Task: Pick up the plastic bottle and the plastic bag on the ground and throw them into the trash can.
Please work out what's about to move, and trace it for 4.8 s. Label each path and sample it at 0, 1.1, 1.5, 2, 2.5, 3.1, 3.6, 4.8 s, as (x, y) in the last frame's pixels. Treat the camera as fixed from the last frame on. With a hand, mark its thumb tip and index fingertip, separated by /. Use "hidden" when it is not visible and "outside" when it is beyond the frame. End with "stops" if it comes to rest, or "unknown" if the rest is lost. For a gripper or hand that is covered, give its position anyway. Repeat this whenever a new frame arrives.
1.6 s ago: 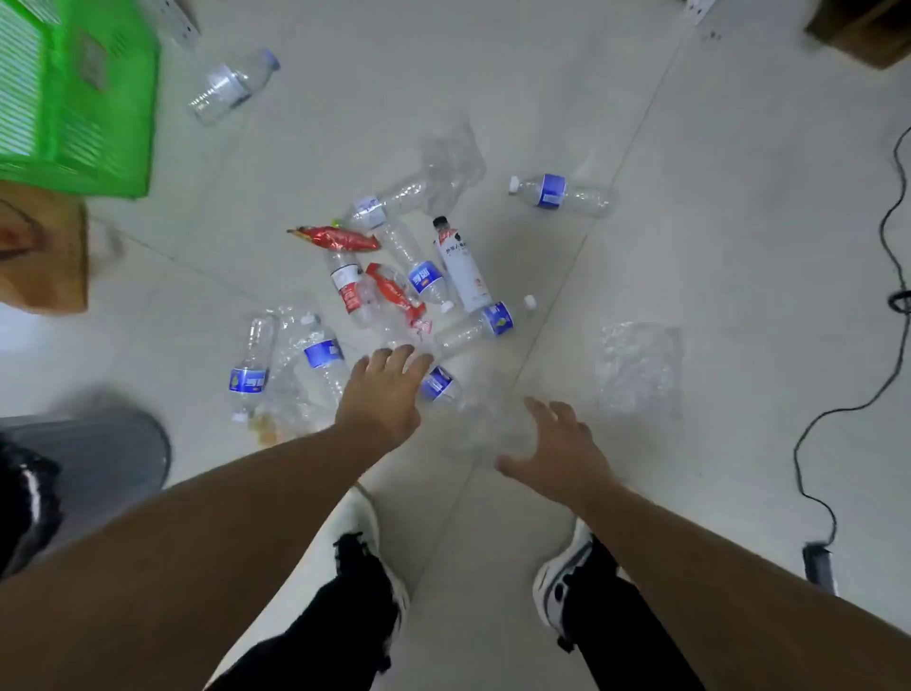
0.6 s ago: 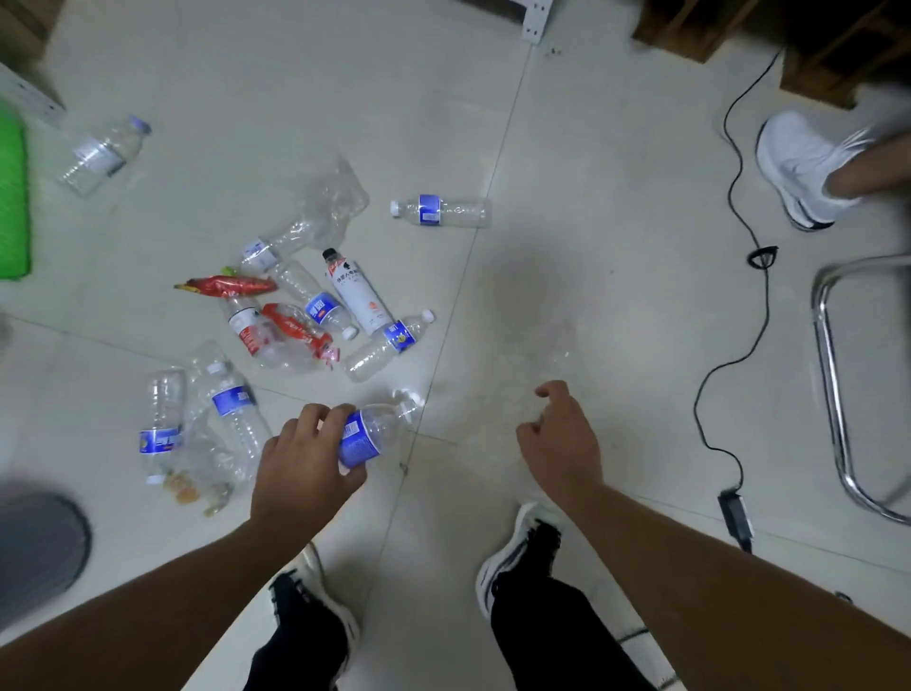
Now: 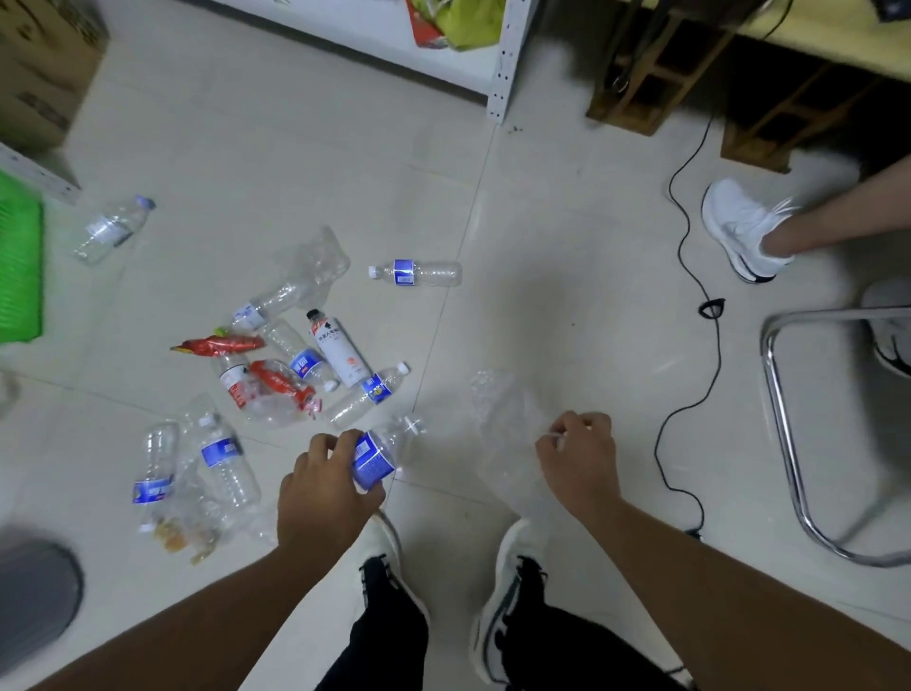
clear bottle with blue label: (369, 460) (290, 545) outside outside outside outside hidden hidden
crumpled clear plastic bag: (515, 459) (450, 421) (233, 488) outside outside outside outside outside
left hand: (379, 495)/(360, 449) (316, 561)/(276, 543) outside outside outside outside outside (14, 555)/(6, 543)
right hand: (550, 444)/(551, 447) (472, 440)/(466, 429) (228, 544)/(207, 523) outside outside outside outside (126, 538)/(170, 505)

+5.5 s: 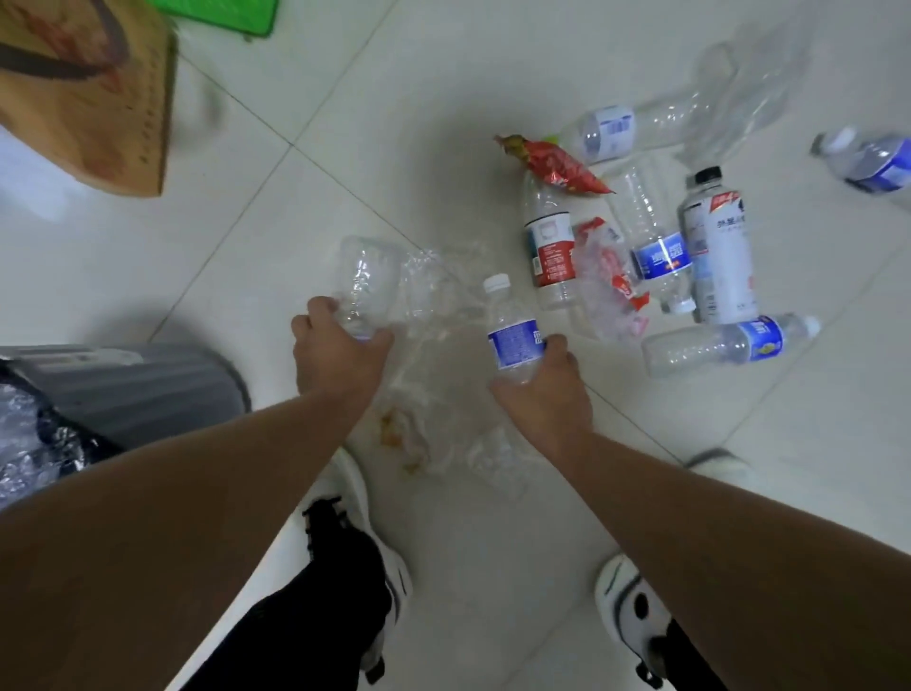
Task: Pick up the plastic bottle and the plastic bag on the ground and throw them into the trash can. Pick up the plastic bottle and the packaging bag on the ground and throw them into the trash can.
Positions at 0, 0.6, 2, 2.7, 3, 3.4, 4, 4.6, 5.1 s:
clear bottle with blue label: (363, 299) (373, 456) outside outside outside outside (69, 438) stops
clear bottle with blue label: (517, 345) (642, 434) hidden outside outside hidden hidden hidden hidden
red and clear wrapper: (611, 274) (611, 274) hidden outside outside outside hidden hidden hidden
left hand: (390, 333)/(344, 310) (432, 518)/(364, 483) outside outside outside outside outside outside outside/(106, 643)
right hand: (496, 384)/(534, 355) (624, 516)/(680, 450) unknown

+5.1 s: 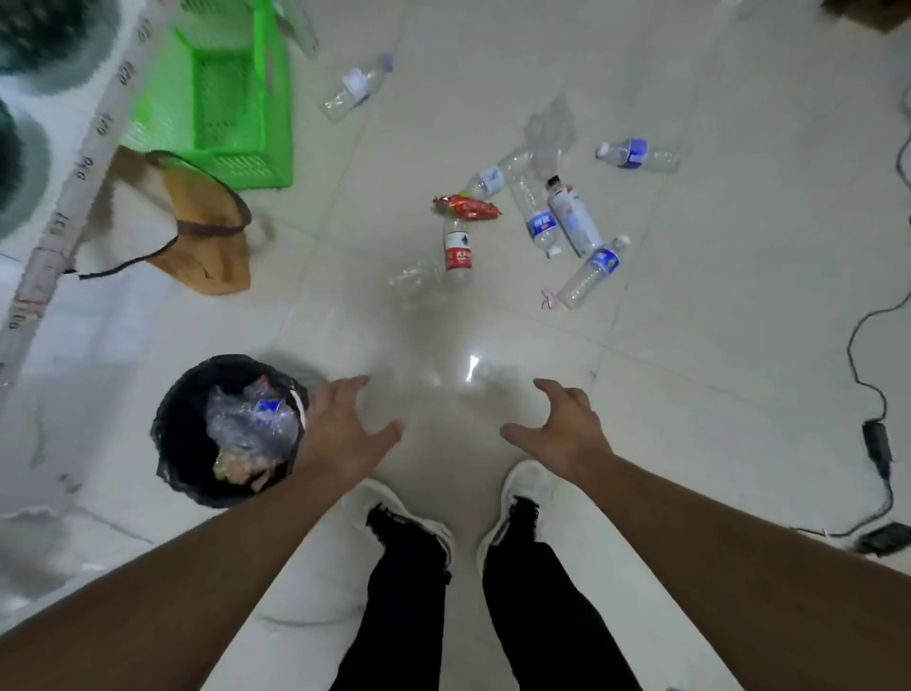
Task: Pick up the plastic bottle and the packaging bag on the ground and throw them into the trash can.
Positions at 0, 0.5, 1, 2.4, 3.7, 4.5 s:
small clear plastic wrapper: (414, 282) (414, 282) (428, 284) hidden hidden (169, 548)
bottle with red label and cap: (457, 248) (457, 248) (457, 248) (457, 245) (391, 313) (213, 502)
bottle with blue and yellow label: (595, 271) (595, 271) (595, 271) (602, 265) (575, 237) (249, 432)
left hand: (402, 426)/(367, 383) (459, 336)/(439, 293) (428, 310)/(421, 289) (469, 240)/(457, 242) (455, 326)/(402, 341) (216, 531)/(221, 541)
right hand: (504, 426)/(535, 379) (510, 396)/(543, 363) (486, 393)/(484, 377) (595, 269)/(604, 278) (550, 256)/(567, 252) (221, 476)/(248, 438)

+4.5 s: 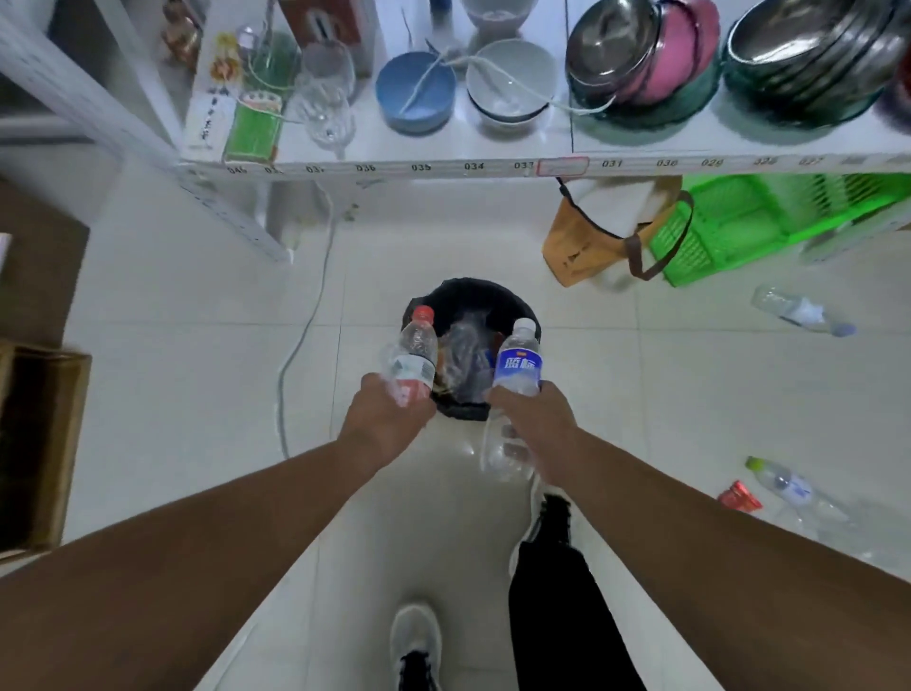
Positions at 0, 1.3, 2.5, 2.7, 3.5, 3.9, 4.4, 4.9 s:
small clear plastic wrapper: (399, 368) hidden (570, 353) (544, 360) (520, 347) (435, 348) stops
bottle with red label and cap: (414, 363) (483, 340) (483, 340) (483, 340) (483, 340) (483, 340) (483, 340) hidden
red snack wrapper: (739, 497) (739, 497) (739, 497) (730, 498) (827, 429) (566, 351) (465, 330) (465, 330)
left hand: (428, 404)/(407, 401) (584, 385)/(574, 326) (588, 387)/(581, 355) (549, 380)/(545, 361) (553, 386)/(549, 356) (438, 355)/(434, 329) (418, 332)/(416, 307) (584, 364)/(589, 330)
right hand: (484, 394)/(510, 393) (740, 452)/(757, 447) (717, 492)/(741, 498) (700, 495)/(717, 498) (819, 461)/(825, 440) (562, 371)/(558, 352) (529, 321)/(533, 312) (734, 450)/(744, 442)

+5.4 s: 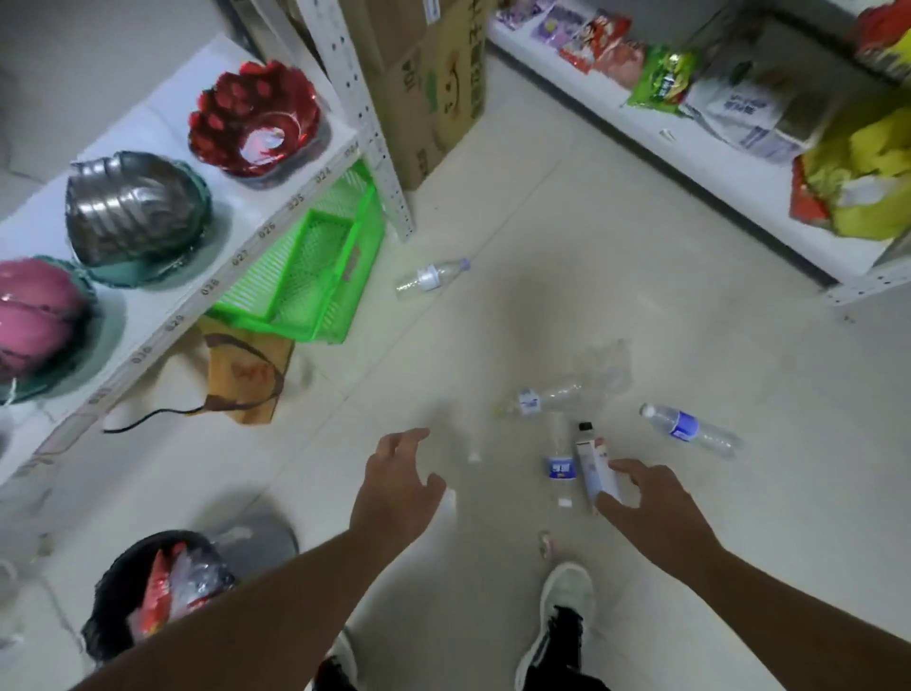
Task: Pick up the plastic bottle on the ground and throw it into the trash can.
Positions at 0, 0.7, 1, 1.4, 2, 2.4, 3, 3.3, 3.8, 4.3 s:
bottle with pale label and blue cap: (431, 276) (431, 276) (431, 276) (431, 276) (428, 280) (437, 253) (505, 313) (522, 334) (501, 352) (475, 348)
thin clear plastic bag: (604, 369) (604, 369) (604, 369) (604, 369) (620, 355) (655, 378) (637, 518) (645, 525) (611, 474) (656, 471)
white bottle with black cap: (595, 464) (595, 464) (595, 464) (595, 464) (595, 464) (595, 464) (595, 464) (595, 464) (597, 456) (636, 460)
left hand: (436, 474)/(428, 428) (390, 343)/(402, 308) (390, 326)/(400, 292) (422, 304)/(423, 274) (426, 308)/(417, 275) (434, 290)/(421, 248) (487, 355)/(486, 309) (509, 371)/(505, 330) (497, 385)/(488, 351) (476, 389)/(464, 355)
right hand: (595, 496)/(607, 463) (529, 437)/(550, 429) (531, 399)/(560, 394) (584, 361)/(615, 358) (600, 366)/(603, 367) (632, 391)/(667, 365) (669, 513)/(671, 528) (672, 516)/(678, 532) (597, 475)/(614, 480) (611, 483)/(652, 489)

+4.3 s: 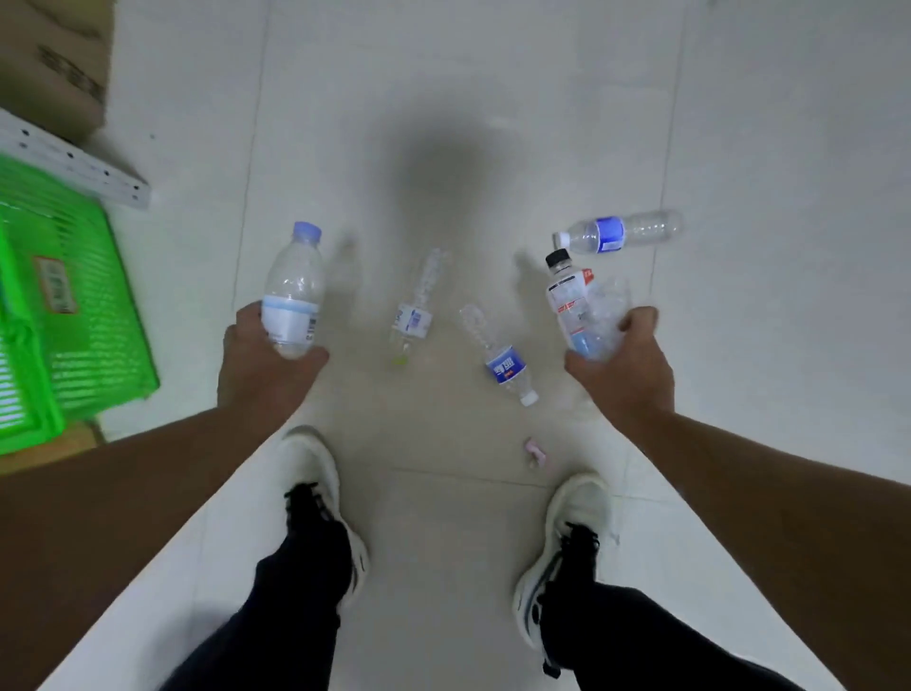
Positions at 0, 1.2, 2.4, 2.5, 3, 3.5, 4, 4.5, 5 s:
bottle with pale label and blue cap: (292, 299) outside outside outside outside hidden hidden hidden hidden
thin clear plastic bag: (608, 309) outside outside outside outside outside outside hidden hidden
white bottle with black cap: (578, 311) outside outside outside outside outside hidden hidden hidden
left hand: (324, 355)/(283, 318) outside outside outside outside outside outside/(574, 672) (587, 472)/(511, 427) (534, 340)/(477, 338)
right hand: (565, 359)/(616, 336) outside outside outside outside outside outside (887, 440)/(866, 351) (630, 272)/(635, 221)

